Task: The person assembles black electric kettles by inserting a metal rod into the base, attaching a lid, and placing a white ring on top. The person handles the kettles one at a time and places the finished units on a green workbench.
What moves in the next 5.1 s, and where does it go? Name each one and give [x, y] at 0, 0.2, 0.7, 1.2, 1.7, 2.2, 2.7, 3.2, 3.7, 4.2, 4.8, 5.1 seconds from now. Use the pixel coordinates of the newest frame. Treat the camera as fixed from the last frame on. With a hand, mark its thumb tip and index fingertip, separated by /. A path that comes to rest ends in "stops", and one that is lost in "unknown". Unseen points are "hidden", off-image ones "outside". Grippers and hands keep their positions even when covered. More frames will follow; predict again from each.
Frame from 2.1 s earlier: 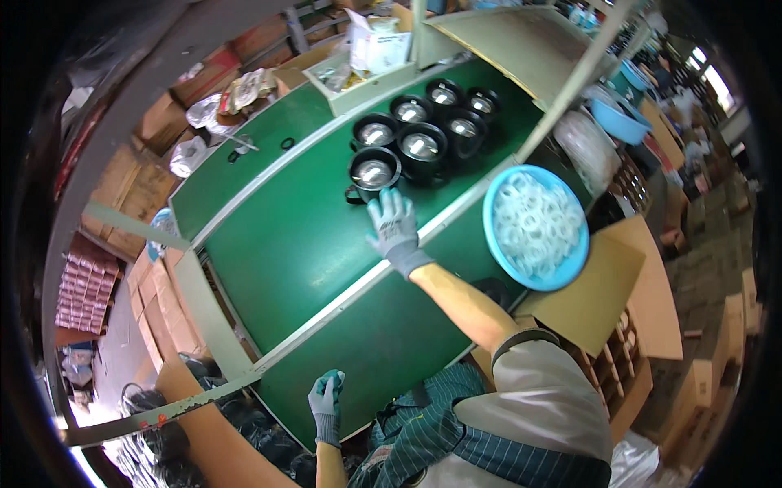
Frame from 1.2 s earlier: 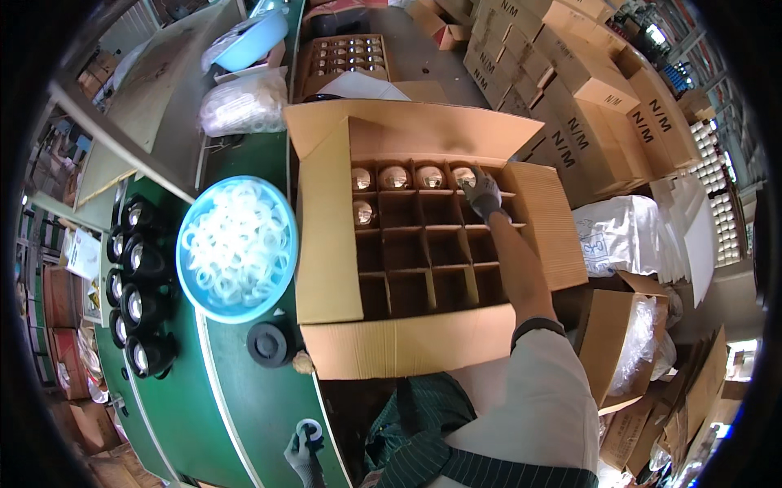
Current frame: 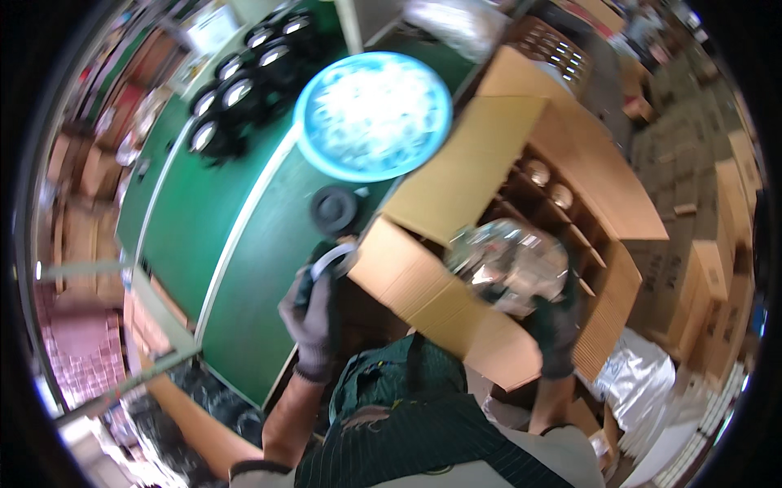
silver glass liner: [511, 262] [324, 340] [240, 407] [238, 414] [227, 424] [220, 380] [205, 303] [147, 265] [150, 170] [172, 144] [177, 139] [177, 139]
white ring: [334, 260] [268, 348] [219, 426] [232, 420] [225, 428] hidden hidden hidden hidden hidden hidden hidden
black kettle shell: hidden hidden outside outside outside [200, 401] [172, 321] [163, 263] [158, 176] [178, 145] [187, 145] [187, 145]
left hand: [325, 279]/[329, 268] [269, 371]/[258, 361] [232, 474]/[207, 447] outside outside [203, 472]/[163, 429] [152, 413]/[125, 359] [132, 337]/[118, 292] [170, 268]/[174, 261] [226, 328]/[232, 322] [303, 278]/[311, 269] [320, 277]/[328, 270]
right hand: [531, 288]/[558, 247] [364, 353]/[371, 292] [252, 393]/[248, 388] [230, 418]/[230, 401] [226, 415]/[226, 409] [241, 379]/[226, 364] [230, 306]/[220, 295] [215, 248]/[215, 237] [171, 185]/[163, 173] [187, 178]/[181, 162] [466, 311]/[479, 300] [550, 242]/[561, 238]

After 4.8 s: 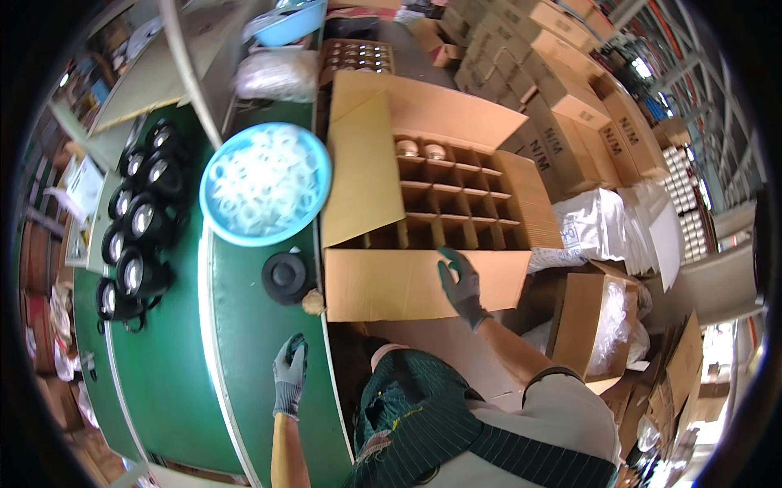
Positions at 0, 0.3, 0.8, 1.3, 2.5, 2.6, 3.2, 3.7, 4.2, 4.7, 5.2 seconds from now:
silver glass liner: [434, 152] [434, 152] [425, 160] [449, 135] [404, 464] [411, 481] outside outside [272, 453] [197, 455] [139, 349]
white ring: hidden hidden hidden hidden [411, 481] outside outside hidden hidden hidden hidden
black kettle shell: outside outside outside outside outside outside outside outside [273, 485] [204, 444] [144, 373]
left hand: [299, 348]/[299, 338] [313, 335]/[313, 327] [275, 245]/[265, 240] [283, 213]/[273, 216] outside outside outside outside outside outside [179, 416]/[171, 430]
right hand: [437, 266]/[439, 253] [451, 185]/[456, 177] [424, 171]/[427, 154] [458, 144]/[464, 129] [403, 437]/[406, 447] [420, 470]/[412, 469] outside outside [295, 428]/[273, 431] [223, 396]/[211, 396] [166, 370]/[152, 355]

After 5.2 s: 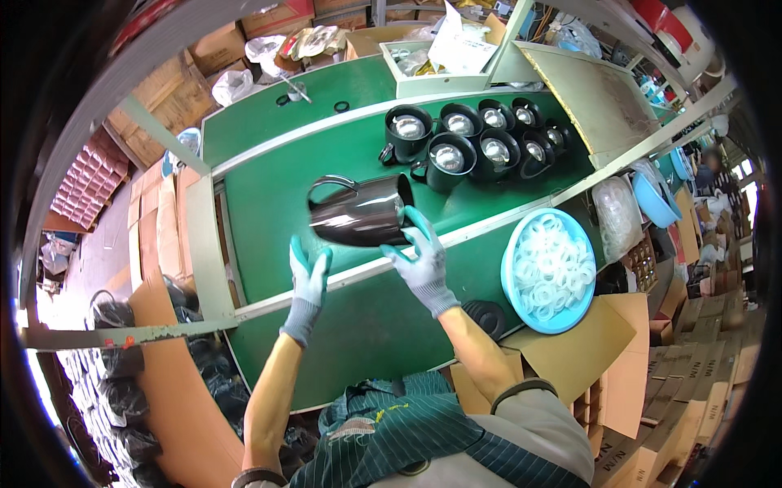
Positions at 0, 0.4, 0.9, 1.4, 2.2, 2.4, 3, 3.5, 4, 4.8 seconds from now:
silver glass liner: [398, 211] [409, 175] [417, 176] stops
black kettle shell: [363, 211] [407, 181] [416, 182] stops
silver glass liner: [597, 368] [597, 368] [597, 368] [597, 368] [594, 366] [616, 383] [512, 425] [356, 450] [277, 434] [281, 417]
white ring: hidden hidden hidden hidden hidden [547, 306] [489, 442] [315, 478] [254, 431] hidden
black kettle shell: outside outside outside outside outside outside outside outside outside [214, 487]
left hand: [322, 254]/[294, 238] [326, 363]/[323, 352] [365, 373]/[367, 361] [503, 298]/[513, 281] [535, 277]/[531, 266] [550, 301]/[545, 293] [488, 445]/[480, 417] outside outside outside
right hand: [387, 249]/[399, 230] [398, 209]/[399, 188] [414, 392]/[423, 376] [532, 436]/[545, 433] [587, 367]/[601, 368] [613, 390]/[620, 391] [533, 439]/[529, 400] [390, 460]/[363, 434] [284, 447]/[275, 425] [295, 438]/[283, 420]

